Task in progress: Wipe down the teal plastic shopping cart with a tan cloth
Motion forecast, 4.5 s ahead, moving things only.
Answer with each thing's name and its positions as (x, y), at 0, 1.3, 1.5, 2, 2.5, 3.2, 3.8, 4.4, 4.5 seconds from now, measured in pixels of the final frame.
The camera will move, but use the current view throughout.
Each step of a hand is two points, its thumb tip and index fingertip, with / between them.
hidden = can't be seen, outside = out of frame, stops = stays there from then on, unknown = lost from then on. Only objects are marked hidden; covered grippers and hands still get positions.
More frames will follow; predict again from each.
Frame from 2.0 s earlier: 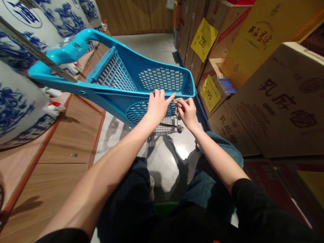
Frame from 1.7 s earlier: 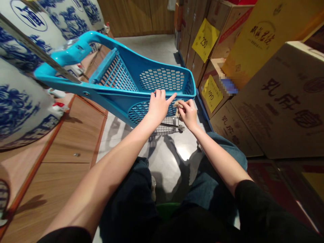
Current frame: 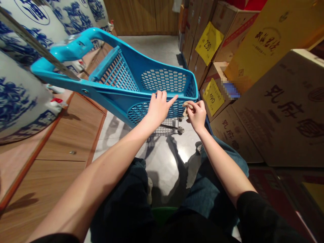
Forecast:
teal plastic shopping cart: (131, 85) (129, 84) (128, 84) (122, 86) stops
tan cloth: (186, 108) (183, 116) (187, 112) (181, 116) (180, 115) (176, 124) (173, 128) (176, 125) (178, 119)
left hand: (167, 105)/(176, 96) (166, 104)/(172, 93) (165, 102)/(168, 95) (166, 105)/(166, 100) (167, 106)/(175, 104) (165, 110)/(172, 106) (165, 111)/(172, 107) (166, 109)/(173, 106) (166, 109)/(173, 107)
right hand: (188, 106)/(185, 104) (186, 114)/(184, 113) (189, 108)/(188, 108) (184, 110)/(183, 110) (180, 109)/(180, 110) (176, 120)/(176, 120) (173, 121)/(176, 121) (176, 116)/(178, 117) (179, 112)/(180, 114)

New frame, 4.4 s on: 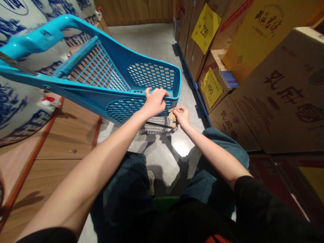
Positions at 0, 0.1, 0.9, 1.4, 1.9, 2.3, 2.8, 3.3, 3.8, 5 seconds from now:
teal plastic shopping cart: (112, 81) (112, 81) (123, 77) (128, 73) (128, 69) (129, 71) (127, 72) (127, 72) (127, 72) (132, 74)
tan cloth: (173, 118) (174, 112) (175, 107) (174, 104) (172, 102) (161, 109) (172, 101) (177, 100) (173, 102) (177, 102)
left hand: (162, 103)/(168, 99) (162, 102)/(168, 99) (150, 109)/(156, 108) (144, 103)/(144, 107) (154, 100)/(155, 106) (154, 99)/(155, 105) (157, 103)/(157, 110) (158, 107)/(157, 112) (159, 111)/(153, 115) (158, 109)/(157, 112)
right hand: (173, 110)/(174, 110) (175, 105)/(177, 106) (175, 101)/(176, 103) (173, 100)/(173, 99) (170, 100)/(169, 100) (160, 108)/(158, 108) (170, 99)/(169, 98) (174, 97)/(174, 98) (173, 98)/(173, 98) (178, 96)/(180, 97)

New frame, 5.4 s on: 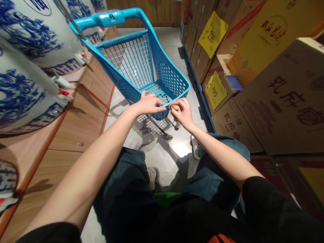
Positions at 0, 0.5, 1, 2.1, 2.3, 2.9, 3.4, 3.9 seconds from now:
teal plastic shopping cart: (145, 72) (147, 74) (152, 74) (153, 69) stops
tan cloth: (174, 111) (176, 112) (180, 108) (183, 96) (173, 103) (178, 100) (175, 100) (166, 101)
left hand: (165, 109)/(163, 111) (161, 115)/(158, 117) (159, 102)/(150, 111) (157, 103)/(162, 103) (157, 104)/(163, 103) (157, 105)/(161, 104) (157, 105)/(162, 101) (151, 105)/(151, 105)
right hand: (171, 108)/(171, 108) (175, 111)/(174, 110) (180, 109)/(178, 108) (181, 99)/(177, 95) (178, 103)/(172, 99) (180, 102)/(175, 98) (176, 102)/(172, 100) (169, 106)/(163, 103)

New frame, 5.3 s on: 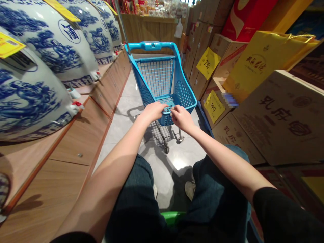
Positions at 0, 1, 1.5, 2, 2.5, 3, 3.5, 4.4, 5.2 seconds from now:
tan cloth: (172, 111) (189, 107) (189, 109) (191, 108) (188, 109) (183, 110) (186, 109) (173, 111) (181, 111)
left hand: (161, 112)/(167, 108) (163, 115)/(166, 110) (163, 115)/(163, 115) stops
right hand: (173, 115)/(170, 115) (188, 109)/(187, 112) (188, 111)/(186, 111) (190, 111)/(187, 110) (188, 112)/(184, 110) (184, 112)/(181, 111) (186, 110)/(184, 112) (175, 116)/(171, 115) (181, 113)/(178, 113)

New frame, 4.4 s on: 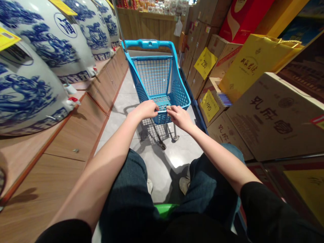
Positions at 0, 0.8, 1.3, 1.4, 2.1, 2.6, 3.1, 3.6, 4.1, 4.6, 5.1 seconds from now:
tan cloth: (169, 109) (177, 110) (180, 109) (175, 110) (174, 109) (171, 112) (161, 117) (161, 124) (159, 118) (160, 117) (160, 120)
right hand: (171, 114)/(167, 113) (177, 111)/(174, 111) (181, 110)/(178, 110) (176, 113)/(172, 111) (178, 114)/(174, 112) (172, 117)/(167, 115) (164, 125)/(159, 123) (164, 128)/(160, 128) (162, 126)/(157, 123) (164, 126)/(159, 123) (165, 128)/(160, 127)

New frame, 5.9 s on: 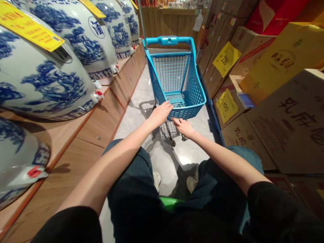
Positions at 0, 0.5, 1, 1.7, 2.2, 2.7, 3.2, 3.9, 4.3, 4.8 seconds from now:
tan cloth: (174, 120) (174, 122) (173, 118) (177, 119) (175, 117) (179, 122) (175, 120) (173, 119) (176, 116) (176, 113)
left hand: (164, 115)/(174, 108) (166, 113)/(174, 108) (167, 112)/(173, 109) (167, 116)/(171, 116) (168, 116)/(172, 116) (168, 116)/(171, 116) (168, 116)/(171, 115) stops
right hand: (177, 127)/(174, 125) (177, 127)/(173, 126) (176, 126)/(172, 123) (180, 126)/(176, 122) (180, 127)/(175, 122) (180, 129)/(177, 126) (178, 128)/(175, 126) (176, 125)/(172, 122) (181, 123)/(175, 118) (182, 122)/(176, 117)

